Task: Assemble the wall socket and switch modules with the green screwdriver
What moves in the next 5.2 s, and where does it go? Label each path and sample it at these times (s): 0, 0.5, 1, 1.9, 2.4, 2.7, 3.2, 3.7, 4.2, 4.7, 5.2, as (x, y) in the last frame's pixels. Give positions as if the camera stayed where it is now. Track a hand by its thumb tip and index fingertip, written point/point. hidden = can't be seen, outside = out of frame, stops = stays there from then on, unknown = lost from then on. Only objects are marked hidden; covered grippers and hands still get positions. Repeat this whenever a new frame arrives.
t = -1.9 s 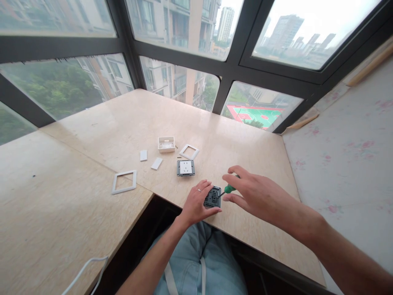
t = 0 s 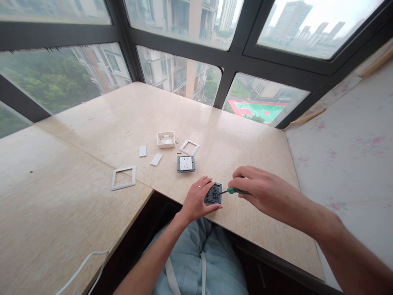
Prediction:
green-handled screwdriver: (232, 190) (255, 176) (230, 194) (235, 192) (234, 191) (234, 191) (233, 187) (185, 166) (161, 154) (169, 148) (215, 161)
dark grey switch module: (213, 193) (213, 194) (213, 193) (212, 194) (211, 195) (212, 195) (212, 195) (211, 199) (209, 205) (211, 200) (210, 193)
small metal screw: hidden hidden hidden hidden hidden hidden hidden hidden (154, 162) (165, 160) (165, 160)
left hand: (222, 207)/(217, 184) (222, 208)/(215, 184) (221, 207)/(215, 181) (221, 208)/(216, 182) (220, 209)/(215, 182) (220, 209)/(215, 181) (220, 208)/(214, 181) (221, 206)/(216, 185) (219, 206)/(217, 192) (220, 205)/(216, 186) (216, 206)/(206, 176)
right hand: (242, 188)/(232, 190) (260, 163)/(259, 160) (221, 194)/(222, 197) (220, 195)/(221, 193) unknown

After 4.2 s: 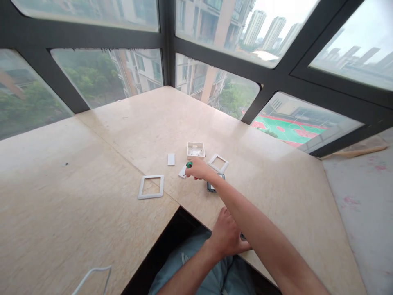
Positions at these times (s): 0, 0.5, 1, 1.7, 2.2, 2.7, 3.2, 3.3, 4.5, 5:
green-handled screwdriver: (192, 166) (203, 162) (296, 208) (285, 219) (287, 221) (282, 226) (266, 211) (267, 213) stops
dark grey switch module: (243, 238) (247, 233) (247, 224) stops
small metal screw: (185, 175) (195, 173) stops
left hand: (256, 242)/(254, 223) (258, 242)/(253, 216) (253, 243)/(242, 202) (253, 239)/(245, 205) (253, 241)/(243, 205) (253, 238)/(245, 207) (256, 240)/(245, 207) (256, 240)/(246, 208) (256, 241)/(246, 209) (255, 243)/(244, 205)
right hand: (188, 175)/(188, 176) (200, 167)/(199, 168) (304, 191)/(294, 192) (273, 206)/(273, 212) (279, 205)/(279, 213) (270, 214)/(269, 219) (256, 207)/(262, 208) (263, 213)/(259, 202) (268, 206)/(272, 212) (264, 201)/(273, 201)

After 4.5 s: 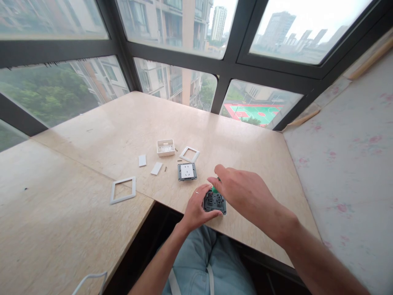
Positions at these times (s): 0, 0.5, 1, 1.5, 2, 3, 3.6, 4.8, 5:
green-handled screwdriver: (215, 188) (217, 186) (218, 186) (219, 185) (218, 184) (216, 186) (216, 182) (234, 196) (234, 197)
right hand: (214, 178)/(221, 183) (213, 176)/(223, 174) (216, 178)/(223, 173) (215, 180)/(217, 173) (211, 183)/(209, 176) (219, 188)/(210, 186) (207, 186)/(202, 172) (210, 196)/(209, 196) (210, 197)/(209, 196)

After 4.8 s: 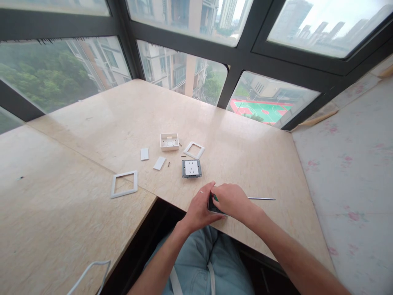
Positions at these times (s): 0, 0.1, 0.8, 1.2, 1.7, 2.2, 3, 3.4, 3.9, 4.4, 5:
green-handled screwdriver: (241, 197) (241, 198) (239, 194) (228, 192) (237, 186) (236, 187) (228, 186) (223, 183) (224, 187) (222, 196) (241, 202)
right hand: (215, 196)/(214, 195) (216, 196)/(214, 196) (215, 197)/(214, 196) (215, 189)/(214, 190) (239, 168)/(240, 172) (237, 170)/(238, 174) (235, 183)/(227, 186) (216, 178)/(221, 163) (214, 189)/(210, 180) (216, 193)/(213, 197) (216, 196)/(214, 197)

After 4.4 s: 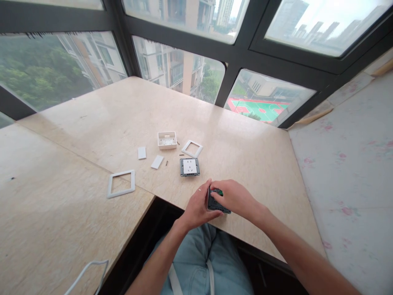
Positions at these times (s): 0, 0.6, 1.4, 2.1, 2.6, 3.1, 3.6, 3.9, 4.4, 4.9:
green-handled screwdriver: (221, 193) (240, 199) (240, 189) (241, 193) (239, 188) (231, 190) (183, 162) (174, 156) (198, 158) (250, 201)
small metal screw: hidden hidden hidden hidden hidden hidden (175, 165) (171, 161) (165, 159) (165, 159)
right hand: (215, 191)/(212, 195) (215, 194)/(213, 195) (216, 198)/(212, 196) (217, 197)/(214, 196) (217, 199)/(212, 197) (216, 190)/(213, 193) (181, 165)/(177, 167) (175, 159)/(172, 161) (192, 158)/(190, 161) (237, 194)/(234, 194)

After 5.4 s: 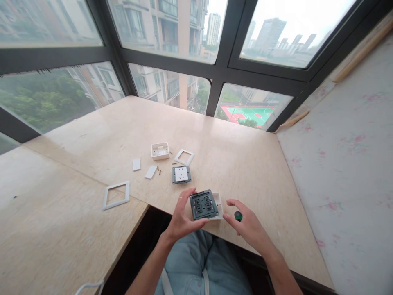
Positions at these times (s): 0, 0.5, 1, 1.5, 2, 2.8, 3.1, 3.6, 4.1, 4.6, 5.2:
green-handled screwdriver: (239, 216) (222, 212) (188, 195) (142, 152) (146, 162) (152, 179) (151, 180) (160, 178) stops
dark grey switch module: (203, 205) (133, 195) (109, 171) (106, 174) stops
white square mounting box: (214, 206) (209, 207) (173, 193) (134, 156) (134, 152) stops
left hand: (205, 219)/(195, 189) (141, 200)/(120, 184) (118, 175)/(98, 164) (96, 172)/(93, 171) (90, 178)/(91, 175) (90, 184)/(91, 179) (150, 186)/(155, 181) (158, 183)/(159, 181) (159, 181)/(157, 176) (209, 200)/(215, 198) (212, 196)/(216, 197)
right hand: (226, 213)/(225, 202) (220, 219)/(209, 193) (176, 206)/(176, 181) (133, 164)/(138, 150) (133, 162)/(138, 151) (151, 161)/(158, 162) (150, 168)/(159, 166) (198, 187)/(199, 182) (182, 184)/(183, 170) (221, 202)/(219, 193) (253, 205)/(251, 202)

